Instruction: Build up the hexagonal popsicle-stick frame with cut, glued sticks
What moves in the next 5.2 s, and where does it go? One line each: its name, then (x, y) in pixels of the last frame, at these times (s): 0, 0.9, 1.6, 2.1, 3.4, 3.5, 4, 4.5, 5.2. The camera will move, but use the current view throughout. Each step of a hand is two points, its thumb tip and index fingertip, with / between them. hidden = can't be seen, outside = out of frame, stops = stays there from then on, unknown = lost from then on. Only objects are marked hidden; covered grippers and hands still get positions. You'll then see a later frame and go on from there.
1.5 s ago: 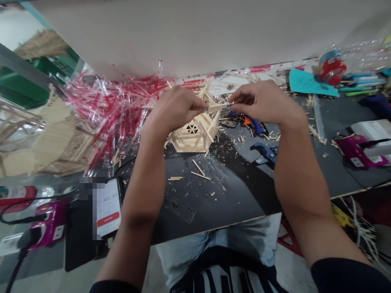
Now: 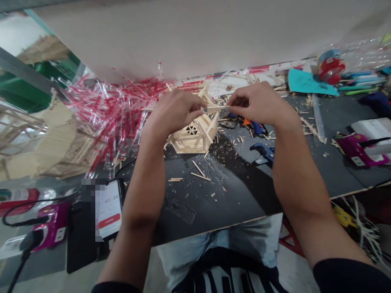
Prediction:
blue hot glue gun: (254, 127) (254, 127) (254, 127) (254, 127) (258, 86) (261, 78) (240, 73) (237, 77) (239, 77)
left hand: (202, 113)/(207, 110) (194, 113)/(197, 109) (194, 115)/(191, 116) (195, 117)/(190, 116) (185, 117)/(188, 111) stops
right hand: (224, 113)/(225, 112) (236, 97)/(238, 94) (256, 70)/(256, 73) (254, 87)/(251, 89) (247, 104)/(262, 97) (249, 99)/(266, 89) (235, 91)/(238, 83) stops

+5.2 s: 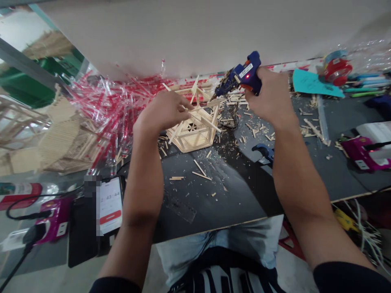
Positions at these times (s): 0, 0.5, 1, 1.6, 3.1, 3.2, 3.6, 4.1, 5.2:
blue hot glue gun: (243, 76) (248, 73) (255, 70) (259, 71) (234, 119) stops
short cut wooden stick: (200, 168) (200, 168) (200, 168) (200, 168) hidden hidden hidden (239, 114) (214, 101)
left hand: (188, 116)/(191, 111) (188, 116)/(190, 111) (188, 116)/(192, 111) (189, 116)/(191, 110) (187, 117)/(192, 112) (187, 117)/(192, 112) (185, 118)/(191, 112) (188, 114)/(193, 113) (203, 103)/(206, 105)
right hand: (238, 90)/(240, 84) (249, 89)/(246, 83) (254, 88)/(253, 79) (258, 87)/(256, 81) (197, 177)/(201, 175) (196, 176)/(198, 172) (200, 174)/(195, 175) (228, 131)/(241, 126) (223, 101)/(220, 100)

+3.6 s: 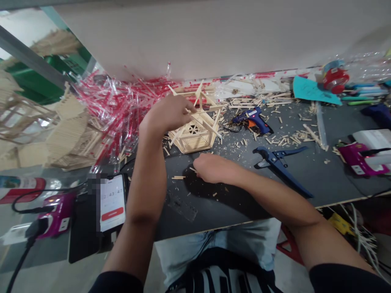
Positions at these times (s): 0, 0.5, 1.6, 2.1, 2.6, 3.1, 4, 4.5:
short cut wooden stick: hidden (244, 117) (218, 104) stops
left hand: (190, 119)/(195, 114) (192, 115)/(197, 114) (208, 105)/(210, 108) (202, 111)/(210, 104) (202, 113)/(209, 108) (203, 114)/(210, 109) unknown
right hand: (201, 174)/(197, 175) (233, 133)/(245, 128) (226, 104)/(224, 103) stops

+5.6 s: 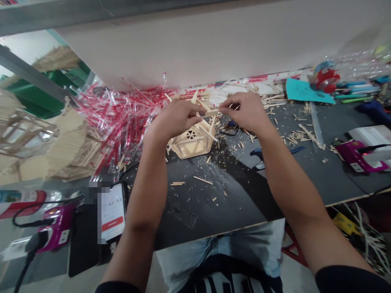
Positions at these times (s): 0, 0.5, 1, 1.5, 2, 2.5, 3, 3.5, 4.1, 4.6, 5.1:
left hand: (201, 118)/(206, 116) (199, 119)/(206, 113) (200, 114)/(205, 110) (200, 117)/(207, 113) (201, 118)/(208, 113) (200, 122)/(209, 118) (200, 125)/(203, 126) (199, 126)/(203, 127) (162, 118)/(162, 118) (149, 114)/(155, 119) (153, 118)/(159, 123)
right hand: (221, 111)/(217, 111) (221, 111)/(216, 112) (221, 112)/(217, 113) (229, 109)/(225, 107) (214, 114)/(213, 114) (224, 113)/(223, 113) (206, 112)/(209, 111) (212, 111)/(212, 110) (236, 101)/(235, 103) (236, 101)/(237, 100) (234, 102)/(235, 102)

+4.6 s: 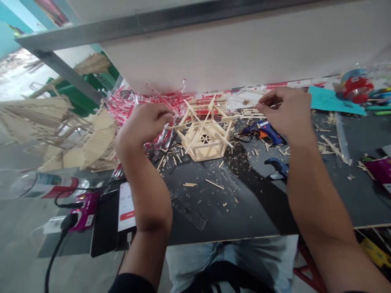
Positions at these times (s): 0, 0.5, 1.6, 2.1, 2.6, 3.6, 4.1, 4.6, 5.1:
right hand: (254, 109)/(256, 107) (252, 110)/(254, 109) (260, 119)/(264, 118) (245, 135)/(244, 135) (250, 152)/(252, 154) (234, 167)/(233, 171) (239, 168)/(238, 175) (237, 169)/(237, 174) (236, 171)/(234, 176)

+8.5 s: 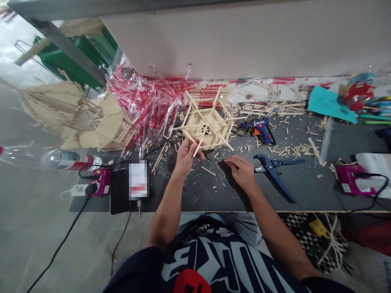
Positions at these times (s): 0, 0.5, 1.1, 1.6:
left hand: (199, 142)/(197, 143) (188, 146)/(186, 144) (183, 169)/(182, 167) (197, 133)/(195, 139)
right hand: (228, 160)/(223, 164) (227, 161)/(223, 164) (227, 160)/(224, 162) (209, 169)/(207, 172)

